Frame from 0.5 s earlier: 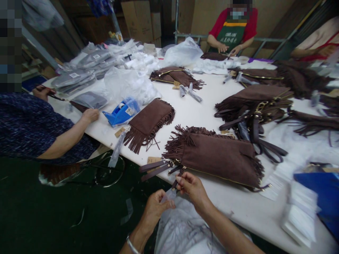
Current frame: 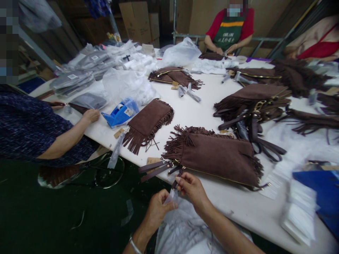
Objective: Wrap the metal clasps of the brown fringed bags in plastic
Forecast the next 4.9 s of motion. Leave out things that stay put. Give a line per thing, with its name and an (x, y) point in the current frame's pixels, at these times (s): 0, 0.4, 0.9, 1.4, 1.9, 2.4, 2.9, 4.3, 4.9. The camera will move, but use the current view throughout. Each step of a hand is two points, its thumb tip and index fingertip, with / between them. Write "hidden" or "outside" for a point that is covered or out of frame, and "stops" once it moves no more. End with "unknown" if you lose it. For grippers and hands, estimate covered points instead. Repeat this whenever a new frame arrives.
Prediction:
left hand: (178, 204)/(170, 203) (176, 197)/(174, 200) (174, 198)/(174, 201) (172, 197)/(168, 201) (176, 197)/(176, 200) (178, 199)/(179, 202) (176, 200)/(179, 203) unknown

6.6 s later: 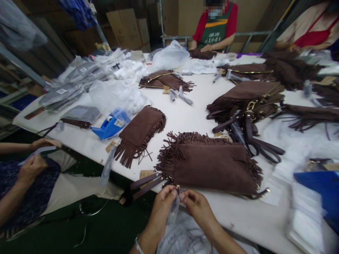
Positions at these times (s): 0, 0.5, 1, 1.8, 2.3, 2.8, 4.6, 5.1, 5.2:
small clear plastic sleeve: (175, 202) (181, 202) (178, 202) (178, 200) (175, 200) (184, 201) hidden hidden hidden
left hand: (177, 190)/(179, 191) (179, 185)/(179, 191) (176, 185)/(174, 193) (173, 190)/(178, 188) (174, 187)/(176, 187) (184, 191)/(182, 195) unknown
right hand: (181, 195)/(183, 202) (185, 193)/(185, 200) (184, 198)/(184, 193) (182, 189)/(182, 197) (179, 188)/(180, 194) (185, 193)/(187, 195) outside outside outside

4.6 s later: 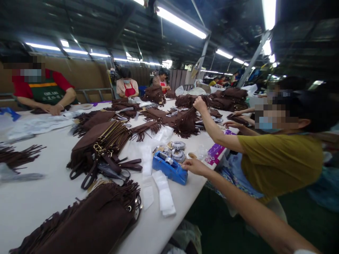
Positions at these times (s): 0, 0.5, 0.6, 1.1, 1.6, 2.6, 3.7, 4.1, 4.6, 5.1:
right hand: (183, 167)/(185, 169) (189, 169)/(190, 171) (191, 170)/(192, 173) (147, 238)/(147, 236) outside outside outside outside outside outside

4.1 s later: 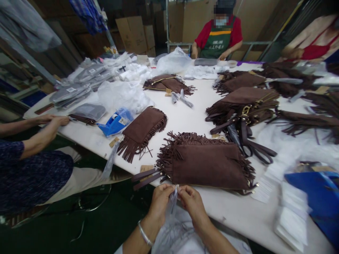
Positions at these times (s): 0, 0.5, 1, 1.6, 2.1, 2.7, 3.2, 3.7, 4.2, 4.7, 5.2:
brown fringed bag: (206, 164) (207, 164) (207, 164) (208, 164) (219, 161) (216, 162) (218, 163) (213, 160) (218, 162) (221, 163) (226, 163)
small clear plastic sleeve: (173, 200) (172, 204) (172, 205) (176, 204) (201, 207) (197, 210) (192, 204) (188, 198) (186, 198) (209, 191) (209, 191)
left hand: (177, 187)/(176, 191) (177, 188)/(178, 188) (179, 188)/(181, 193) (182, 187)/(181, 188) (196, 185)/(196, 186) (193, 190)/(194, 189) (189, 187)/(195, 186) (190, 188)/(189, 188) (181, 188)/(181, 184) (178, 174)/(179, 164) (174, 178)/(176, 183)
right hand: (178, 187)/(180, 196) (179, 187)/(179, 194) (179, 189)/(180, 199) (209, 188)/(204, 173) (220, 175)/(217, 161) (220, 177)/(218, 162) (218, 193)/(215, 176) (195, 197)/(189, 186) (208, 180)/(198, 167) (212, 176)/(203, 172) (218, 176)/(214, 171)

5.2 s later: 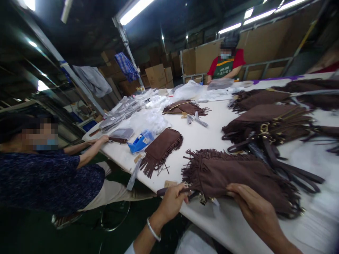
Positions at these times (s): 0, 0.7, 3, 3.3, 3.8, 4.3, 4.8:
brown fringed bag: (238, 180) (230, 176) (225, 182) (232, 184) stops
left hand: (186, 192)/(189, 197) (212, 204)/(211, 190) (195, 207)/(193, 198) (217, 223)/(215, 212) (302, 244)/(303, 234) outside outside
right hand: (233, 195)/(228, 189) (238, 186)/(234, 185) (329, 252)/(331, 252) (335, 252)/(327, 248) outside outside outside

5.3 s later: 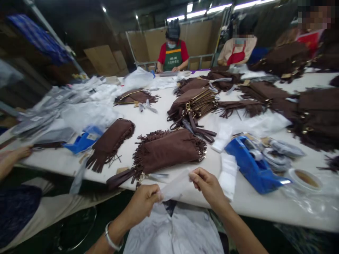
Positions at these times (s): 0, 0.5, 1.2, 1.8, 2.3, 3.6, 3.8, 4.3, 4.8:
brown fringed bag: (169, 151) (169, 151) (169, 151) (169, 151) (169, 151) (163, 150) (163, 150) (156, 152) (157, 151)
long clear plastic sleeve: (176, 186) (142, 201) (123, 208) (93, 221) (94, 216) (104, 217) (104, 219) (109, 222) (110, 222)
left hand: (163, 194)/(159, 203) (128, 215)/(124, 222) (106, 229)/(104, 234) (84, 221)/(88, 224) (94, 217)/(102, 210) (107, 219)/(107, 220) (106, 223)/(105, 224) (110, 226)/(110, 227) (112, 225)/(112, 226)
right hand: (191, 174)/(193, 181) (163, 181)/(169, 185) (146, 187)/(150, 191) (110, 220)/(111, 202) (101, 220)/(108, 223) (127, 201)/(132, 203) (127, 201)/(131, 203) (118, 201)/(122, 200) (119, 199)/(123, 199)

